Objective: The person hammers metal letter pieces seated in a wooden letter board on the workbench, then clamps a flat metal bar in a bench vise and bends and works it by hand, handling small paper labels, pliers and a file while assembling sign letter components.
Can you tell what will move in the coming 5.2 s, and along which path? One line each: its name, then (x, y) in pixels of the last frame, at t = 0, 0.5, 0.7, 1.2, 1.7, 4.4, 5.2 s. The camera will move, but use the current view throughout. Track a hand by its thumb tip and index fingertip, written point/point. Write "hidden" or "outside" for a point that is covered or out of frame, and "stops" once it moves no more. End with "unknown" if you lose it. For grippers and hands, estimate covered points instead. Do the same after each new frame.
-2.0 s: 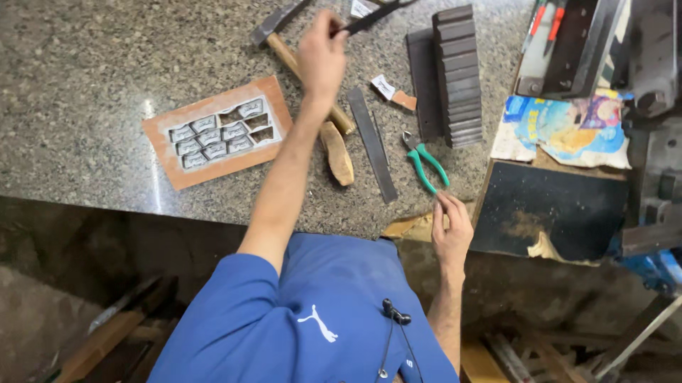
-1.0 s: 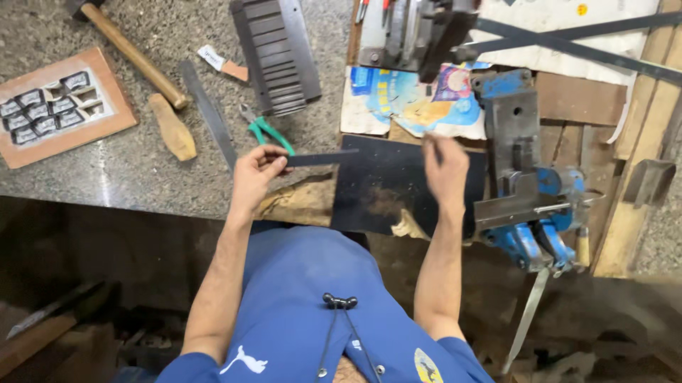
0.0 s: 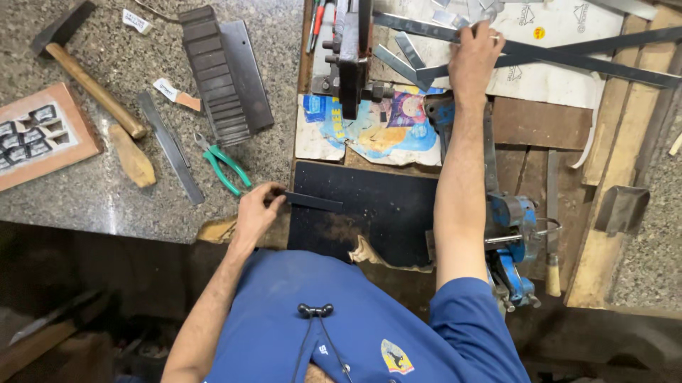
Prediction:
long dark metal strip: (531, 53) (528, 56) (532, 56) outside hidden hidden hidden
left hand: (283, 198)/(281, 187) (286, 198)/(284, 187) (290, 198)/(288, 186) (282, 198)/(279, 189) (139, 178)/(114, 176) unknown
right hand: (448, 41)/(454, 20) (425, 34)/(434, 16) (429, 37)/(438, 23) (516, 18)/(525, 16) (540, 79)/(545, 65) unknown

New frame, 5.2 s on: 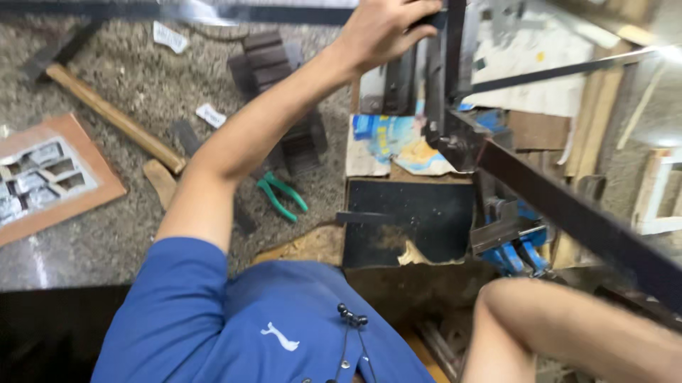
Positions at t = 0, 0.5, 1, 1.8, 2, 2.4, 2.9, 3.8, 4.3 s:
short dark metal strip: (365, 218) (365, 218) (365, 216) (364, 212) (328, 218) (263, 216) (281, 229) (304, 349) (303, 339)
long dark metal strip: hidden hidden (283, 206) (314, 236) (318, 240) (337, 255) (334, 260) (346, 365) (350, 362)

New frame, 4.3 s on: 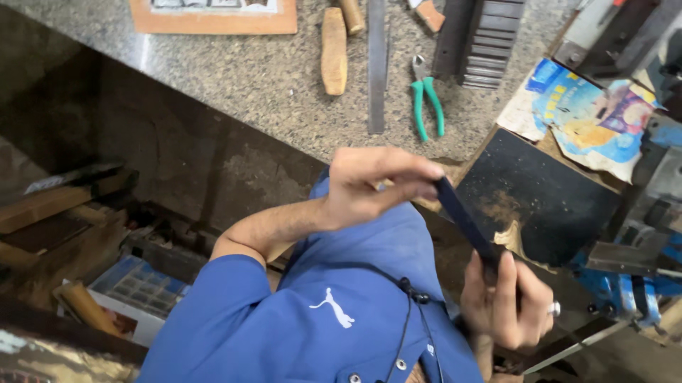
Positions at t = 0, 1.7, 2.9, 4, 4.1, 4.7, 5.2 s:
short dark metal strip: (465, 223) outside hidden outside stops
long dark metal strip: (492, 274) outside hidden hidden hidden hidden hidden
short dark metal strip: hidden hidden hidden hidden outside (300, 53) (389, 118)
wooden-handled hammer: (352, 15) (352, 15) (352, 15) (352, 15) (352, 15) outside (506, 130)
left hand: (430, 187)/(437, 164) outside unknown
right hand: (486, 250)/(510, 249) outside outside unknown

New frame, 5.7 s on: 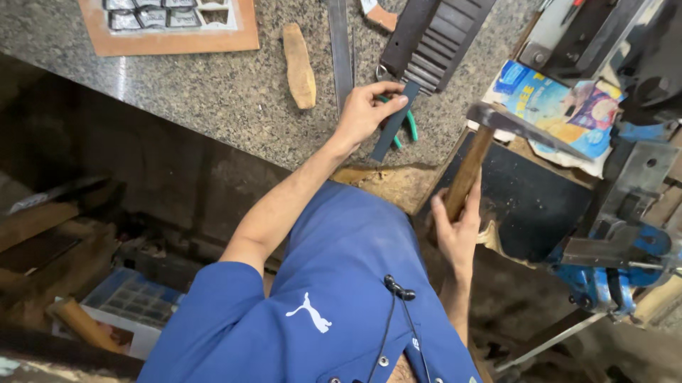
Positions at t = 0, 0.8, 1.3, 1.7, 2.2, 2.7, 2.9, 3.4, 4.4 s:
short dark metal strip: (395, 120) (400, 123) (401, 124) (398, 131) (415, 146) (422, 180) (410, 173) (387, 125) (398, 128)
wooden-handled hammer: (471, 165) (436, 129) (433, 125) (422, 122) (473, 181) (531, 202) (531, 202) (473, 188) (425, 118)
left hand: (404, 103)/(404, 91) (408, 103)/(407, 94) (410, 104)/(407, 95) (409, 102)/(409, 92) (417, 127)/(415, 116) (413, 178)/(428, 159) (412, 176)/(417, 164) (399, 105)/(398, 97) (410, 103)/(407, 96)
right hand: (436, 197)/(476, 168) (429, 176)/(450, 145) (426, 173)/(446, 141) (421, 174)/(441, 138) (451, 204)/(469, 187) (429, 186)/(432, 177) (440, 181)/(446, 168) (456, 195)/(470, 172) (422, 152)/(437, 117)

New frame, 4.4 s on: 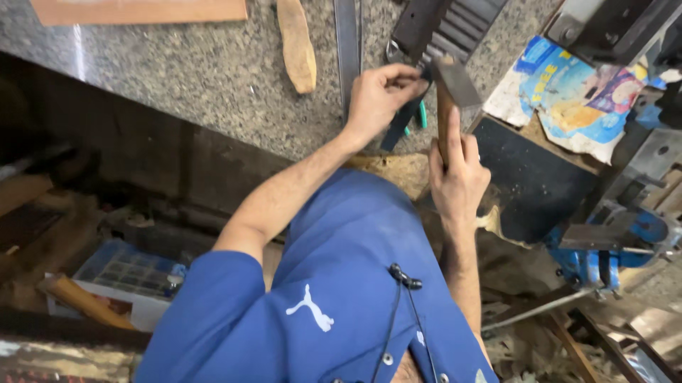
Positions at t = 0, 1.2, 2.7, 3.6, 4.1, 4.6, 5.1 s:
short dark metal strip: (406, 112) (274, 119) (244, 33) (244, 33) (246, 38) (341, 124) (410, 175)
wooden-handled hammer: (447, 117) (493, 171) (493, 171) (493, 171) (493, 171) (507, 182) (519, 203)
white paper label printed 'green': outside outside outside outside (409, 21) (465, 167) (465, 167)
left hand: (422, 85)/(418, 75) (286, 106)/(294, 116) (245, 18)/(258, 33) (260, 18)/(260, 29) (264, 28)/(263, 32) (351, 113)/(349, 125) (409, 179)/(414, 168)
right hand: (433, 142)/(454, 108) outside outside outside (429, 31)/(422, 13) (483, 186)/(497, 185) (483, 188)/(492, 171)

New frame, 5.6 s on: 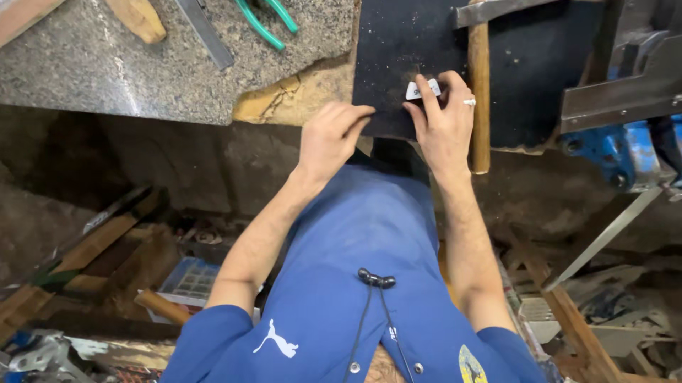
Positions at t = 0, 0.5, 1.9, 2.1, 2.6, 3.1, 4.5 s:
short dark metal strip: (368, 114) (404, 107) outside outside outside outside (405, 107)
steel lever of blue bender: (602, 239) (602, 239) (554, 244) (547, 235) (553, 239) (559, 248) (607, 225)
left hand: (366, 119)/(369, 109) (382, 113)/(396, 99) outside outside outside outside (384, 109)/(393, 102)
right hand: (409, 108)/(420, 78) (414, 108)/(417, 84) (545, 294)/(549, 303) (540, 278)/(547, 283) (537, 270)/(546, 272) (542, 275)/(548, 279) (393, 117)/(434, 74)

